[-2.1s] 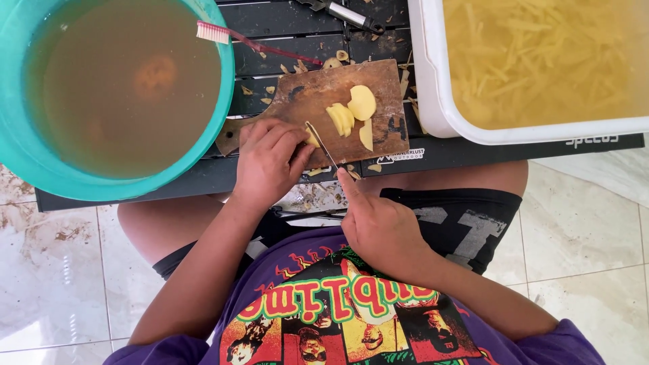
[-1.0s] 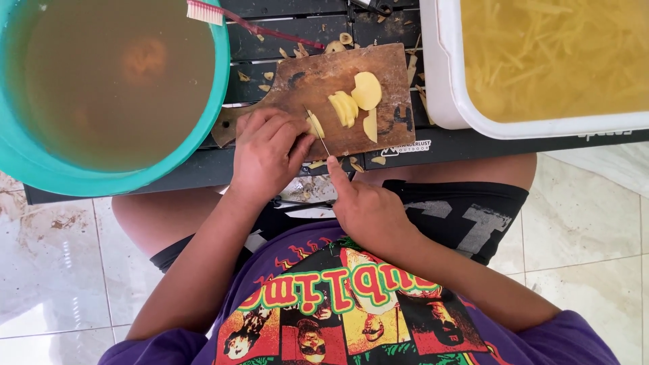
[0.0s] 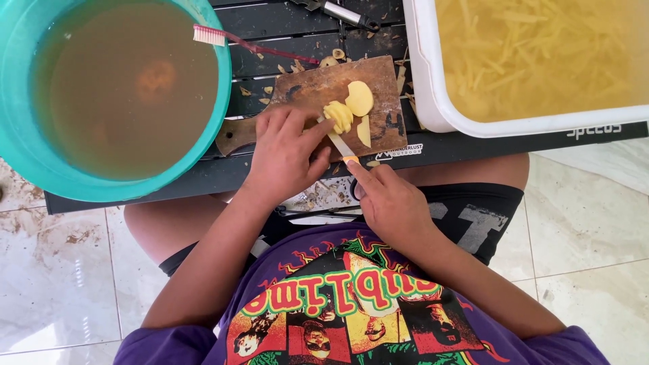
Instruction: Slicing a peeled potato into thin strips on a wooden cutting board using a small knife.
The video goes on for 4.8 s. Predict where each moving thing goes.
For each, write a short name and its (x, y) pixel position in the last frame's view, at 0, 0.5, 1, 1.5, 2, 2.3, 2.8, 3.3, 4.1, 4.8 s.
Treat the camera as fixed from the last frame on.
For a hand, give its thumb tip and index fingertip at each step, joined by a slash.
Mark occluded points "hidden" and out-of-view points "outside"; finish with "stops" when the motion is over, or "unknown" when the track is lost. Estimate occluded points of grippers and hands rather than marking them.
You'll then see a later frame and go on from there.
small knife with orange handle: (350, 158) (365, 159) (353, 154) (333, 159) (331, 162) (332, 164) (331, 164) (328, 163) (339, 149) (332, 165)
left hand: (329, 148)/(331, 128) (309, 139)/(306, 135) (304, 136)/(305, 131) (311, 136)/(309, 136) (310, 135)/(309, 137) (309, 134)/(308, 135) (310, 134)/(309, 135) (309, 134)/(310, 136) (310, 137)/(310, 129) (309, 126)/(314, 129)
right hand: (369, 191)/(351, 165) (369, 218)/(366, 172) (360, 194)/(356, 163) (345, 193)/(336, 157) (344, 201)/(336, 165) (342, 201)/(335, 166) (341, 205)/(336, 169) (334, 203)/(328, 165) (354, 190)/(346, 154) (355, 198)/(339, 195)

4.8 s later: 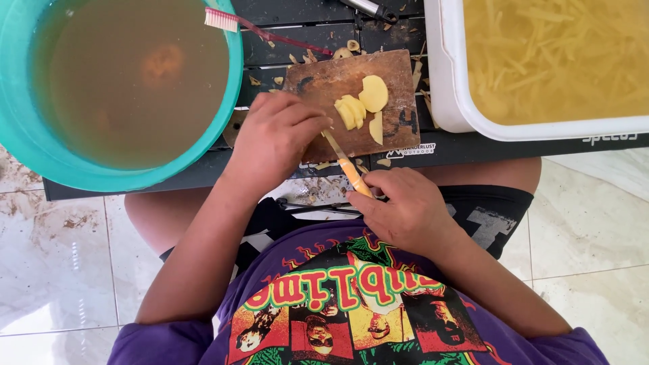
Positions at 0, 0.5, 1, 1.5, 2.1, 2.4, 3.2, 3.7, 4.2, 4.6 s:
small knife with orange handle: (344, 162) (394, 159) (367, 168) (356, 168) (367, 183) (369, 171) (356, 173) (368, 181) (371, 176) (372, 174)
small peeled potato piece: (323, 129) (325, 130) (331, 125) (329, 127) (329, 128) (329, 126) (329, 128) (330, 128) (337, 124) (336, 125)
thin potato wedge: hidden hidden (301, 105) (301, 105) (301, 105) (301, 105) (301, 105) (301, 105) (306, 107) (312, 127)
left hand: (321, 121)/(326, 124) (324, 125)/(323, 123) (325, 139)/(325, 139) (329, 133)/(327, 134) (327, 132)/(326, 135) (326, 132)/(325, 135) (326, 131)/(323, 135) (325, 131)/(324, 132) (312, 120)/(310, 118) (312, 131)/(310, 123)
right hand: (366, 198)/(350, 194) (400, 186)/(403, 176) (373, 197)/(373, 177) (357, 197)/(355, 173) (370, 213)/(367, 189) (374, 197)/(373, 176) (355, 197)/(355, 182) (372, 208)/(370, 192) (374, 197)/(376, 184) (375, 200)/(377, 183)

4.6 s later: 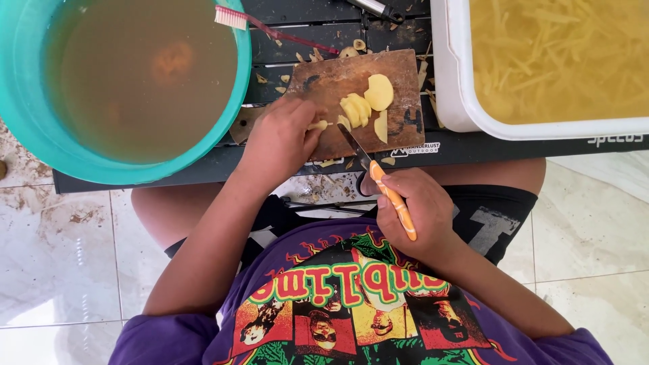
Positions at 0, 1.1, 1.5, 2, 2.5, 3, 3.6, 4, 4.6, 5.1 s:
small knife with orange handle: (377, 172) (349, 152) (353, 161) (374, 171) (360, 158) (351, 170) (366, 170) (363, 169) (350, 171) (371, 186)
left hand: (318, 129)/(317, 122) (324, 132)/(320, 136) (322, 130)/(319, 136) (322, 131)/(319, 135) stops
right hand: (380, 198)/(382, 181) (348, 171)/(348, 153) (350, 180)/(348, 166) (380, 190)/(376, 175) (364, 178)/(362, 160) (350, 190)/(349, 177) (371, 191)/(368, 174) (369, 191)/(368, 173) (350, 195)/(349, 181) (378, 211)/(377, 195)

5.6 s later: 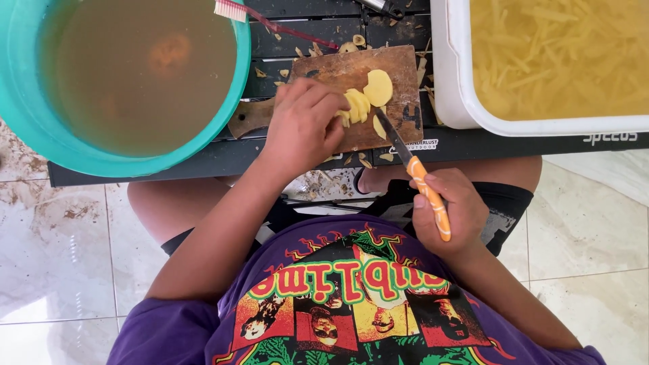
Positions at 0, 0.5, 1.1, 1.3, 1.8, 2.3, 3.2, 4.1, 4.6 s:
small knife with orange handle: (417, 170) (434, 166) (367, 176) (368, 165) (346, 145) (343, 146) (368, 185) (345, 144) (346, 152)
round peeled potato chunk: (378, 87) (381, 85) (386, 76) stops
left hand: (337, 117)/(342, 111) (344, 98)/(350, 105) (309, 132)/(304, 136) (315, 134)/(311, 134) (319, 130)/(318, 125) stops
right hand: (419, 194)/(425, 179) (437, 191)/(449, 176) (365, 199)/(364, 180) (370, 190)/(370, 171) (345, 163)/(344, 138) (338, 162)/(337, 140) (364, 200)/(361, 180) (341, 156)/(339, 134) (343, 169)/(340, 150)

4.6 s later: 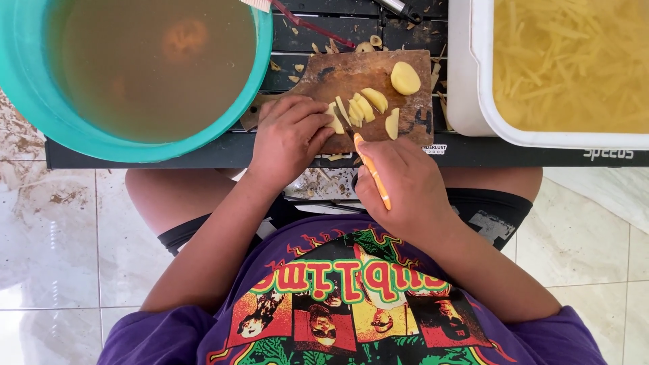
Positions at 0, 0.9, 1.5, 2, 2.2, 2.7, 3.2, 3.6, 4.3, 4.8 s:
small knife with orange handle: (364, 151) (383, 165) (381, 157) (359, 141) (360, 146) (365, 165) (377, 184) (383, 166) (356, 147) (355, 170)
right hand: (361, 168)/(358, 149) (387, 179)/(383, 160) (382, 170)/(379, 147) (358, 155)/(356, 132) (358, 161)/(355, 141) (362, 180)/(360, 161) (375, 196)/(371, 176) (385, 179)/(381, 158) (353, 158)/(351, 139) (352, 184)/(351, 171)

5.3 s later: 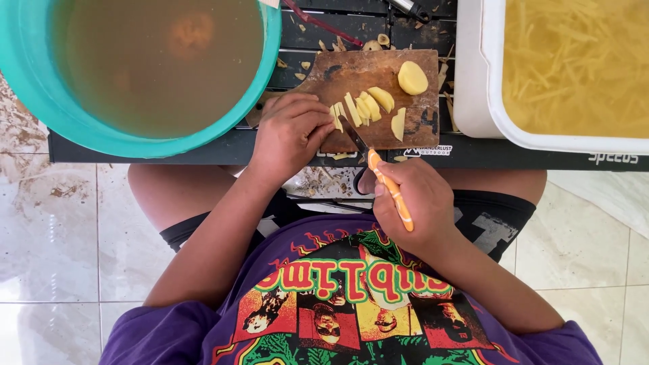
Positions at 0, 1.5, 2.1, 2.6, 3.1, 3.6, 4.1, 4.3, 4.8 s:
small knife with orange handle: (379, 168) (364, 185) (432, 152) (431, 143) (431, 138) stops
flat potato slice: (337, 117) (340, 116) (352, 113) (351, 113) hidden hidden hidden hidden (355, 112)
bunch of half-round potato slices: (367, 107) (367, 107) (372, 106) (367, 114) (369, 116) (367, 113) (367, 114) (370, 99) (377, 57)
left hand: (332, 122)/(329, 123) (330, 122)/(328, 124) (340, 117)/(342, 115) (341, 122)/(344, 112) (368, 136)/(373, 102) (371, 129)/(372, 108) (367, 126)/(373, 105) (376, 94)/(373, 88) (373, 64)/(375, 51)
right hand: (382, 185)/(379, 167) (358, 207)/(358, 191) (439, 164)/(442, 150) (448, 152)/(442, 138) (449, 145)/(445, 130) stops

